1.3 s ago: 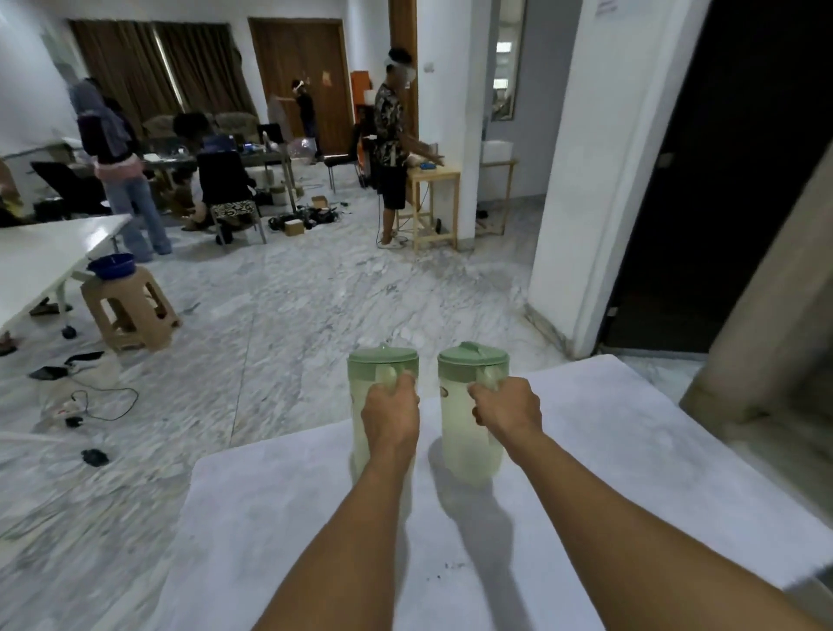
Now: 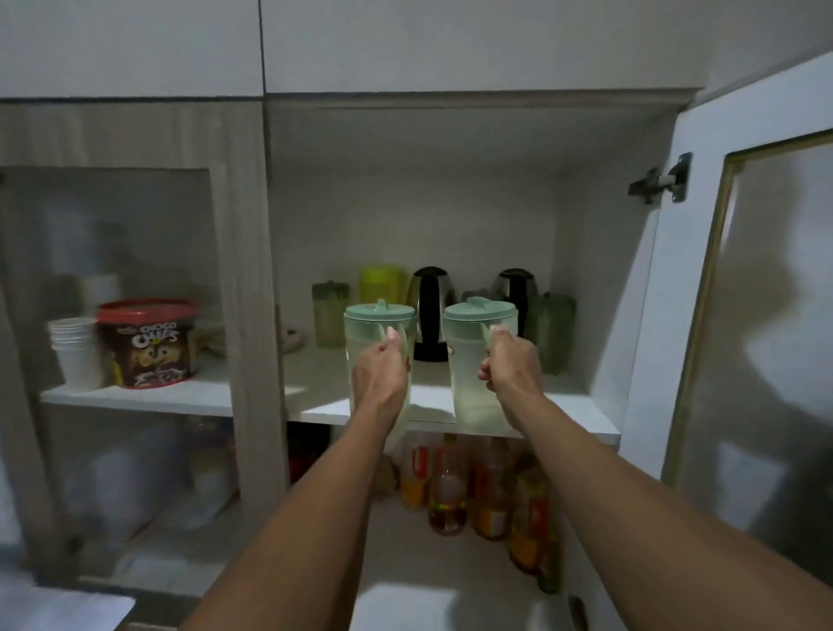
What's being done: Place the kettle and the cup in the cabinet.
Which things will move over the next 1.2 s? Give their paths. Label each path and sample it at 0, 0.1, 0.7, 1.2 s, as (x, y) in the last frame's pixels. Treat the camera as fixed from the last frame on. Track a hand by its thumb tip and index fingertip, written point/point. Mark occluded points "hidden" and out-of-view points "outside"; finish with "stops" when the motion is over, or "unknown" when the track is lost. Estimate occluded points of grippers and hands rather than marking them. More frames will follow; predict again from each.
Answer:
translucent green lidded pitcher: (379, 360) (372, 357) (316, 326) (317, 314)
translucent green lidded pitcher: (479, 363) (461, 361) (372, 331) (358, 319)
left hand: (388, 327)/(404, 358) (381, 328)/(396, 358) (324, 310)/(311, 312) (313, 301)/(310, 299)
right hand: (501, 325)/(483, 345) (481, 329)/(465, 349) (380, 311)/(369, 330) (366, 297)/(362, 318)

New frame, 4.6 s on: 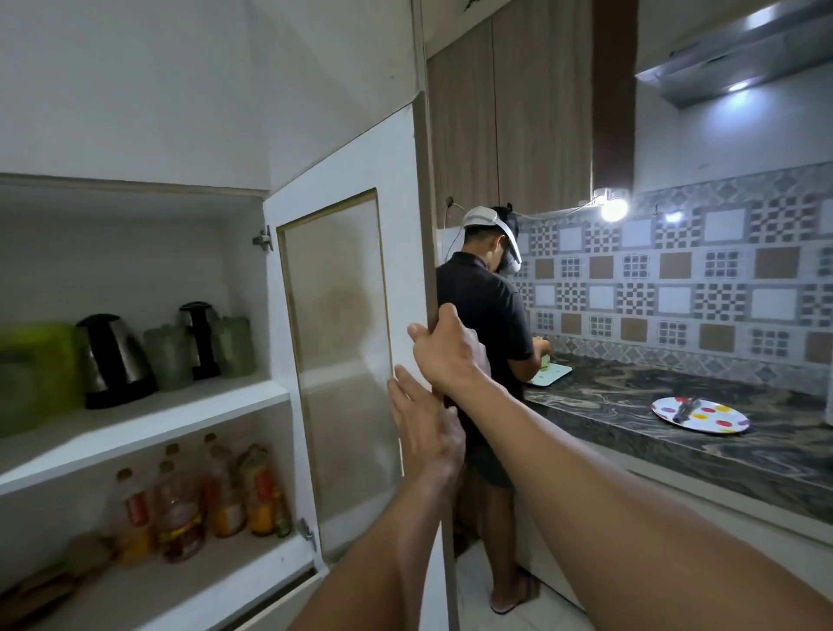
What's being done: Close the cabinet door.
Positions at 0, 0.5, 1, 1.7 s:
wood-framed glass cabinet door: (349, 377) (198, 408) (143, 372) (129, 355)
left hand: (452, 399)/(399, 364) (153, 460)/(125, 435) outside outside
right hand: (417, 320)/(432, 327) (31, 312)/(96, 288) outside outside

